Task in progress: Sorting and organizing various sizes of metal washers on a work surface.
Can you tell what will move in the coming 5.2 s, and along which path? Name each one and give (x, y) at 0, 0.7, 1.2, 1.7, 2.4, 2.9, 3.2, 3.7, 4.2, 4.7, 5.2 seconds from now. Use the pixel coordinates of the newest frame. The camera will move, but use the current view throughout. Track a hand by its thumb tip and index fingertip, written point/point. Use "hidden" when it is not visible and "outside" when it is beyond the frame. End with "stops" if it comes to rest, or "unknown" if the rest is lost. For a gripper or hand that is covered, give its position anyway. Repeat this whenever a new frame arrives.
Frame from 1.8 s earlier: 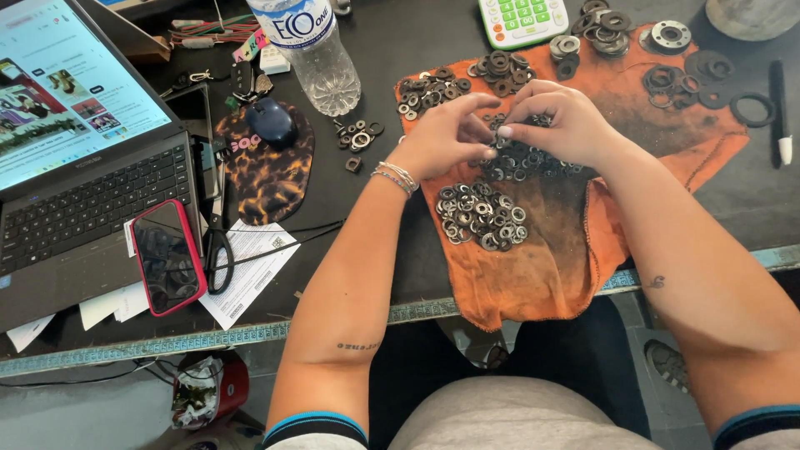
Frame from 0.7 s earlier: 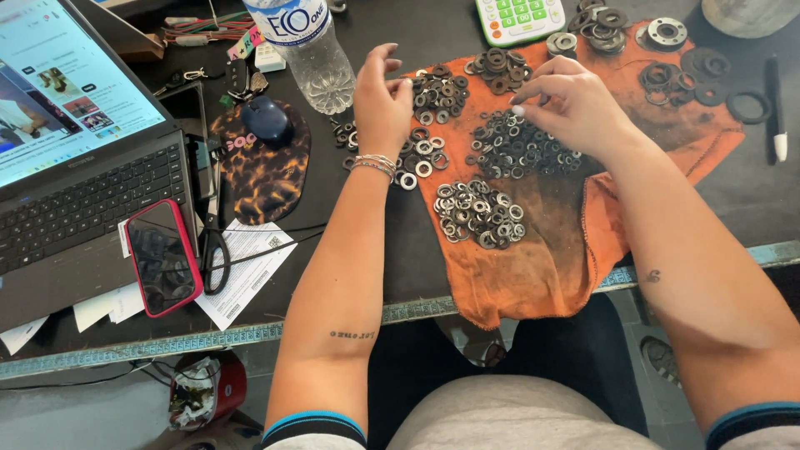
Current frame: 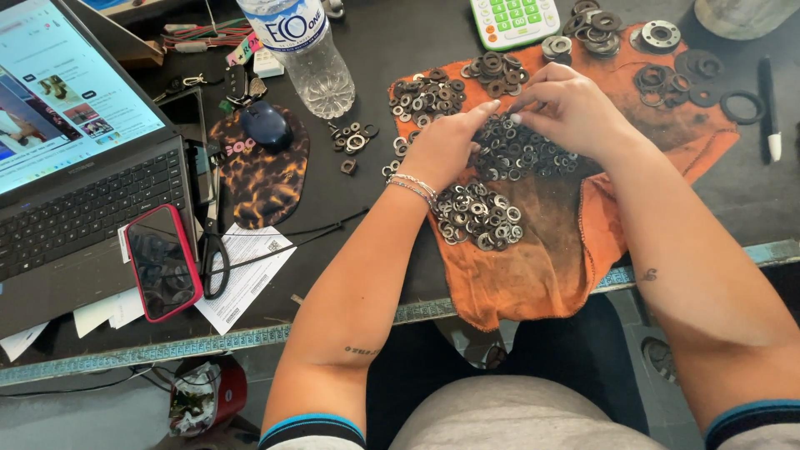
small metal washer: hidden hidden hidden (484, 143) (479, 189) (413, 92) hidden hidden hidden hidden hidden
left hand: (468, 147)/(496, 102) (457, 140)/(488, 106) (463, 138)/(486, 117) (482, 148)/(488, 121) (469, 197)/(488, 168) (413, 100)/(391, 58) (416, 120)/(408, 70) (417, 107)/(427, 64) (445, 118)/(432, 64) (483, 135)/(493, 83) (477, 128)/(490, 82)

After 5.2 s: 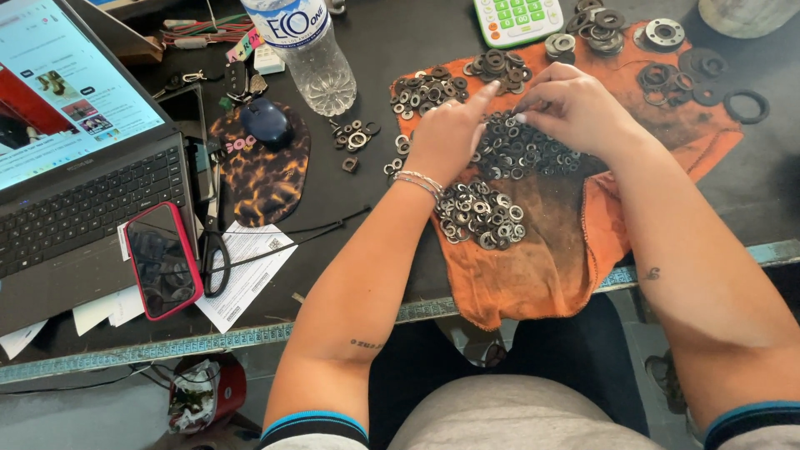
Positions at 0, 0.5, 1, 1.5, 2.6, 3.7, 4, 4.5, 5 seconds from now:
left hand: (479, 126)/(493, 80) (407, 97)/(402, 59) (425, 88)/(426, 62) (495, 148)/(509, 99) (490, 143)/(506, 88) (507, 159)/(517, 92) (500, 142)/(506, 78) (492, 126)/(491, 65) (493, 127)/(491, 67)
right hand: (523, 118)/(522, 114) (523, 119)/(521, 115) (527, 115)/(523, 111) (529, 109)/(525, 102) (521, 113)/(522, 109) (541, 116)/(545, 114) (527, 113)/(528, 105) (522, 117)/(526, 113) (521, 108)/(526, 102)

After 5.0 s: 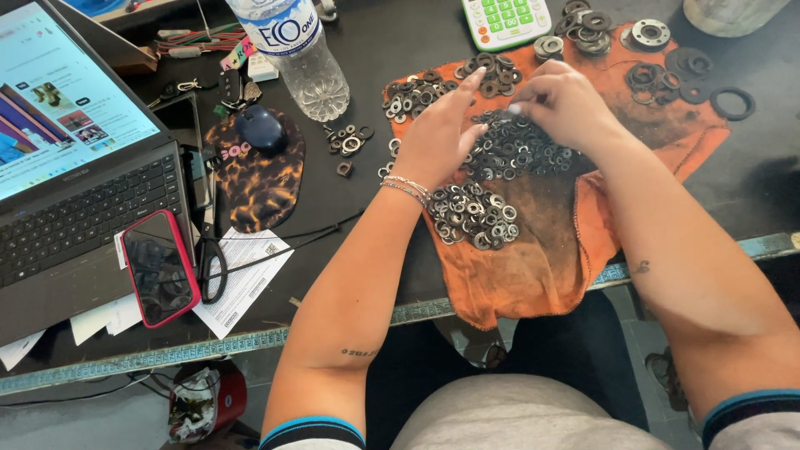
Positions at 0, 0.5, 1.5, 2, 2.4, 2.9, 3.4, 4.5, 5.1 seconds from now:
flat silver washer: hidden (495, 120) (486, 127) (473, 126) (394, 100) (384, 102) hidden hidden hidden
left hand: (485, 128)/(481, 69) (502, 131)/(497, 85) (474, 86)/(497, 98) (465, 84)/(487, 93) (389, 70)/(398, 68) (375, 67)/(387, 68) (370, 55)/(384, 38) (371, 89)/(360, 74) (353, 99)/(348, 88)
right hand: (512, 109)/(517, 104) (501, 114)/(502, 111) (494, 126)/(490, 115) (518, 91)/(508, 79) (517, 96)/(510, 87) (517, 101)/(509, 93) (517, 103)/(509, 96) (526, 99)/(523, 94) (525, 101)/(523, 96)

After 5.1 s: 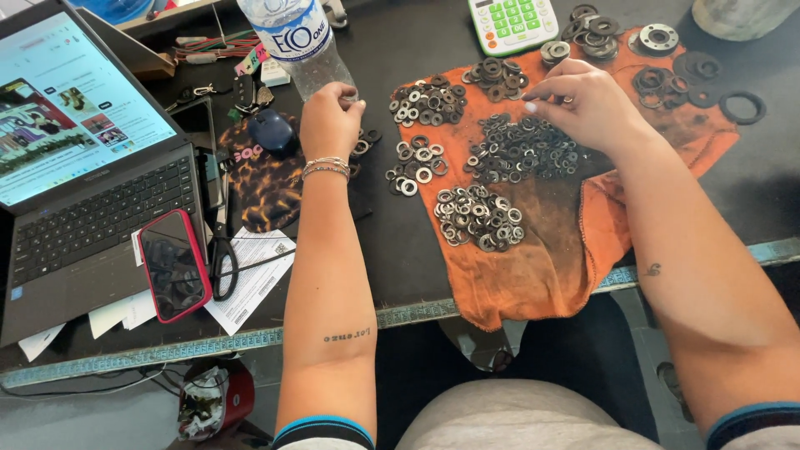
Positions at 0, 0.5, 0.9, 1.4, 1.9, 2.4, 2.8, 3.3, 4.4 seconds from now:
left hand: (361, 104)/(357, 94) (438, 107)/(433, 89) (491, 155)/(499, 138) (484, 153)/(494, 129) (475, 140)/(487, 118) (476, 145)/(486, 118) (490, 157)/(494, 119) (490, 155)/(498, 114) (481, 149)/(481, 99)
right hand: (530, 106)/(528, 101) (552, 112)/(549, 101) (529, 152)/(521, 140) (521, 134)/(517, 125) (513, 115)/(517, 118) (510, 127)/(513, 123) (514, 129)/(516, 124) (520, 135)/(522, 126) (514, 153)/(514, 143)

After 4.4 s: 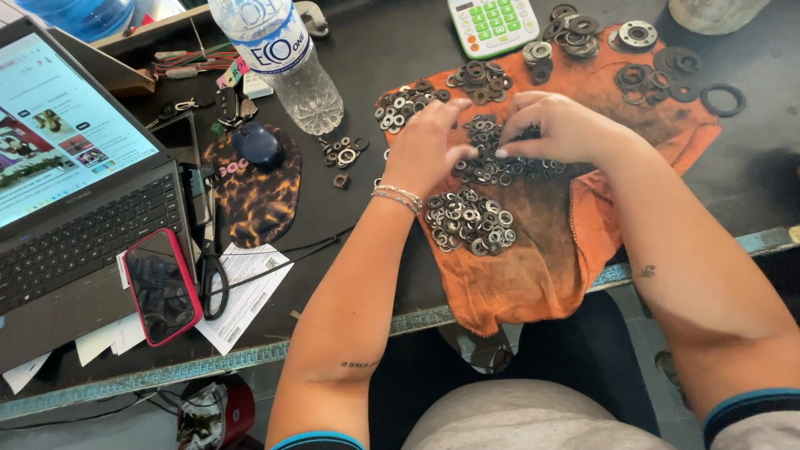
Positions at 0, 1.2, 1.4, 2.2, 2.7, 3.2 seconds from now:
small metal washer: hidden hidden hidden hidden (466, 125) (396, 110)
left hand: (468, 152)/(466, 102) (454, 166)/(469, 122) (455, 176)/(477, 136) (484, 158)/(496, 111) (464, 133)/(468, 94) (399, 115)/(392, 80)
right hand: (502, 155)/(501, 145) (514, 158)/(518, 149) (510, 159)/(513, 151) (517, 128)/(522, 121) stops

